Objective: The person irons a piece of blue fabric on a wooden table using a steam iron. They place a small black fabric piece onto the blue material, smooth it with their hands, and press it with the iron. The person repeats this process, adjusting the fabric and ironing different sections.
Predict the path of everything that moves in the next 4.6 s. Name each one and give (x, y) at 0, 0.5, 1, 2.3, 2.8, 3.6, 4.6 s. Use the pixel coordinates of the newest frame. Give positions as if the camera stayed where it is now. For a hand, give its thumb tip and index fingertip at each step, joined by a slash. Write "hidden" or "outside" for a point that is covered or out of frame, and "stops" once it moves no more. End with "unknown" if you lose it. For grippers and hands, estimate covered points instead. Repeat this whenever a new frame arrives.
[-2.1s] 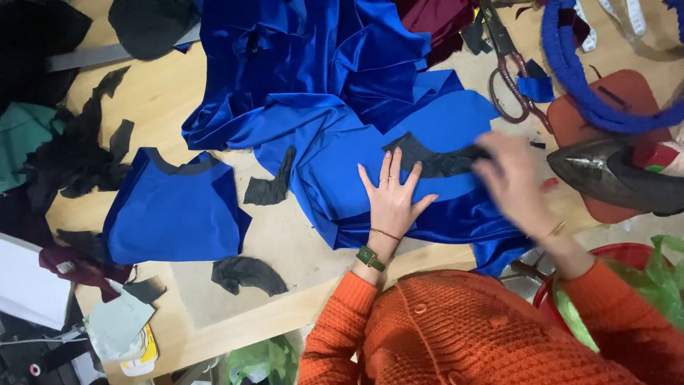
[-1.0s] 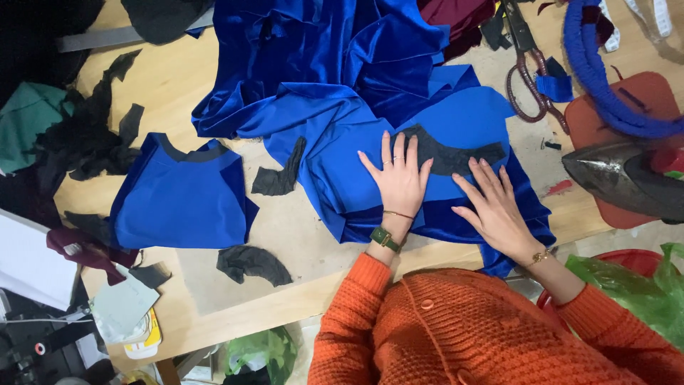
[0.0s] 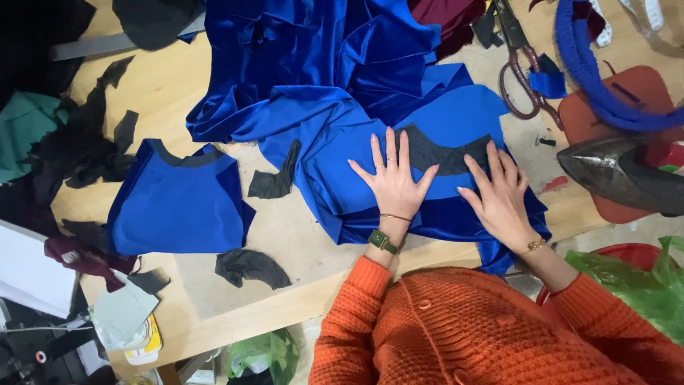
steam iron with red handle: (633, 173) (633, 173) (633, 173) (633, 173) (633, 173) (650, 171) (551, 165)
left hand: (438, 164)/(405, 132) (438, 164)/(398, 130) (431, 159)/(403, 130) (471, 200)/(469, 161) stops
right hand: (461, 189)/(467, 156) (462, 190)/(470, 157) (461, 190)/(469, 157) (485, 188)/(502, 150) (481, 179)/(493, 139) (655, 182)/(676, 158) (536, 170)/(568, 148)

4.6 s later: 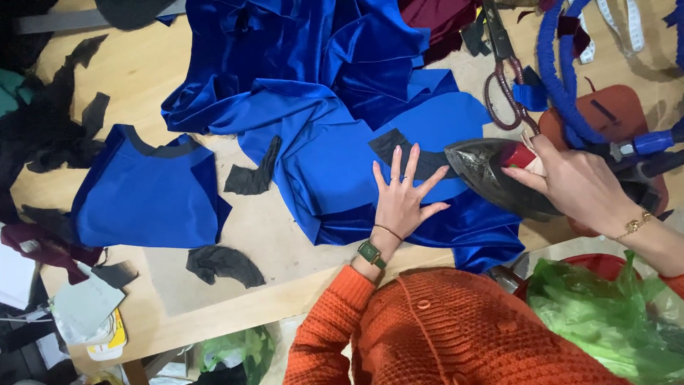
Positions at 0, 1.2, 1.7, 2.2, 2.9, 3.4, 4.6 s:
steam iron with red handle: (529, 174) (525, 177) (495, 175) (468, 172) (466, 170) (483, 179) (440, 157)
left hand: (450, 207)/(448, 165) (440, 203)/(418, 154) (412, 191)/(405, 145) (384, 157)/(386, 121) (378, 141)/(389, 137) (377, 142)/(380, 137) (374, 130)/(377, 117)
right hand: (514, 178)/(546, 158) (516, 189)/(540, 161) (484, 189)/(499, 157) (459, 189)/(471, 155) (460, 191)/(468, 152) (477, 201)/(488, 163) (424, 171)/(439, 139)

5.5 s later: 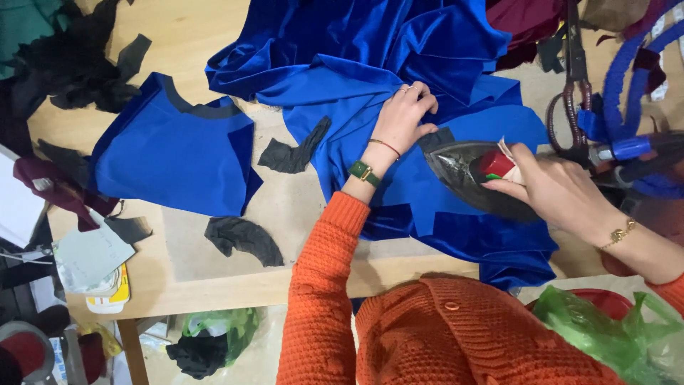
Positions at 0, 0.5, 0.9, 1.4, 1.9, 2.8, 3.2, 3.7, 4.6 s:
steam iron with red handle: (504, 174) (493, 165) (485, 158) (486, 160) (488, 165) (485, 166) (485, 165) (487, 162) (529, 244)
left hand: (435, 131)/(431, 111) (433, 112)/(433, 102) (397, 139)/(398, 129) (445, 247)/(445, 236) (457, 270)/(456, 262) (383, 222)/(383, 213) (421, 242)/(420, 234) stops
right hand: (492, 190)/(514, 147) (474, 174)/(497, 133) (461, 158)/(489, 131) (461, 160)/(484, 121) (461, 158)/(485, 125) (459, 154)/(484, 133) (459, 159)/(481, 117) (460, 152)/(489, 123) (512, 264)/(527, 218)

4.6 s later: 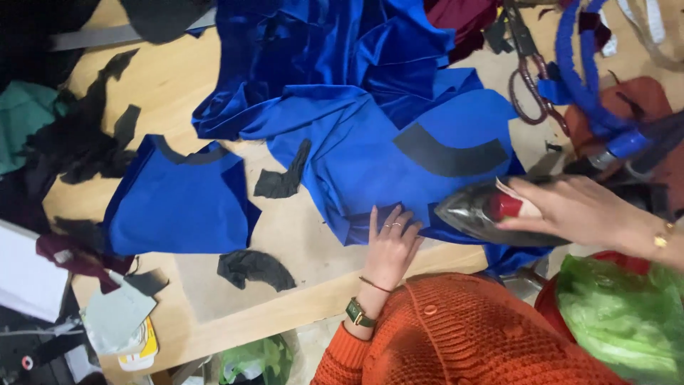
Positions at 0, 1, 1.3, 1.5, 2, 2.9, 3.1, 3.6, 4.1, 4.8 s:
steam iron with red handle: (522, 212) (458, 143) (456, 144) (464, 145) stops
small crumpled black fabric piece: (284, 180) (284, 180) (284, 180) (284, 180) (281, 178) (370, 185) (376, 184) (399, 190) (391, 181) (382, 216)
left hand: (422, 235)/(420, 227) (416, 238)/(411, 226) (403, 235)/(395, 219) (380, 238)/(370, 221) (264, 184)/(243, 177) (344, 172)/(346, 165) (344, 169)/(346, 168) (406, 223)/(394, 221) (369, 168)/(365, 144) (359, 206)/(361, 194)
right hand: (509, 233)/(513, 187) (428, 139)/(451, 111) (425, 138)/(443, 97) (411, 179)/(417, 145) (300, 170)/(290, 160) (380, 195)/(379, 196) (402, 193)/(401, 183) (420, 194)/(418, 183) (414, 200)/(418, 185) (403, 213)/(407, 217)

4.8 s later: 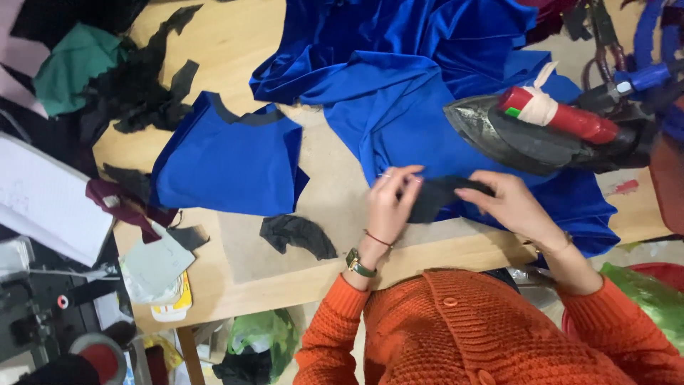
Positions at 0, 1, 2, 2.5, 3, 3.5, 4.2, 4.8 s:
steam iron with red handle: (540, 129) (536, 131) outside outside stops
small crumpled black fabric piece: (438, 196) (294, 176) (286, 179) (383, 176) (472, 190) (582, 116) (589, 177) (620, 199)
left hand: (419, 182)/(424, 169) (339, 194)/(306, 188) (297, 197)/(284, 181) (384, 185)/(383, 176) (471, 189)/(460, 200) (409, 189)/(401, 177) (414, 176)/(411, 179) (457, 182)/(457, 182)
right hand: (462, 195)/(465, 199) (526, 131)/(528, 103) outside unknown

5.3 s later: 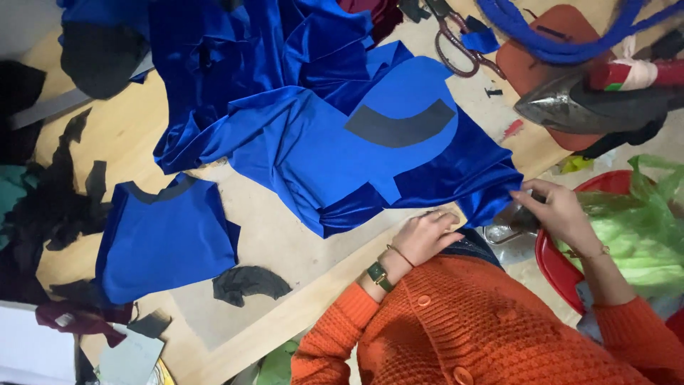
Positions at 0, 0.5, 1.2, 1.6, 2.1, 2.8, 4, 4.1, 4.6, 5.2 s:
small crumpled black fabric piece: (531, 203) (542, 199) (514, 158) (465, 163) (507, 134) (503, 139) (457, 154) (454, 151) (440, 135) (404, 149)
left hand: (463, 237)/(459, 219) (494, 240)/(494, 204) (372, 156)/(360, 144) (383, 174)/(383, 172) (437, 209)/(438, 197) (367, 198)/(368, 199) (413, 141)/(397, 112) (413, 141)/(392, 112) (389, 156)/(355, 135) (386, 142)/(387, 138)
right hand: (513, 195)/(515, 199) (522, 166)/(544, 185) (504, 130)/(498, 123) (451, 161)/(441, 134) (494, 111)/(494, 112) (469, 118)/(472, 121) (404, 117)/(394, 98) (416, 112)/(410, 91) (434, 87)/(413, 78) (410, 127)/(393, 112)

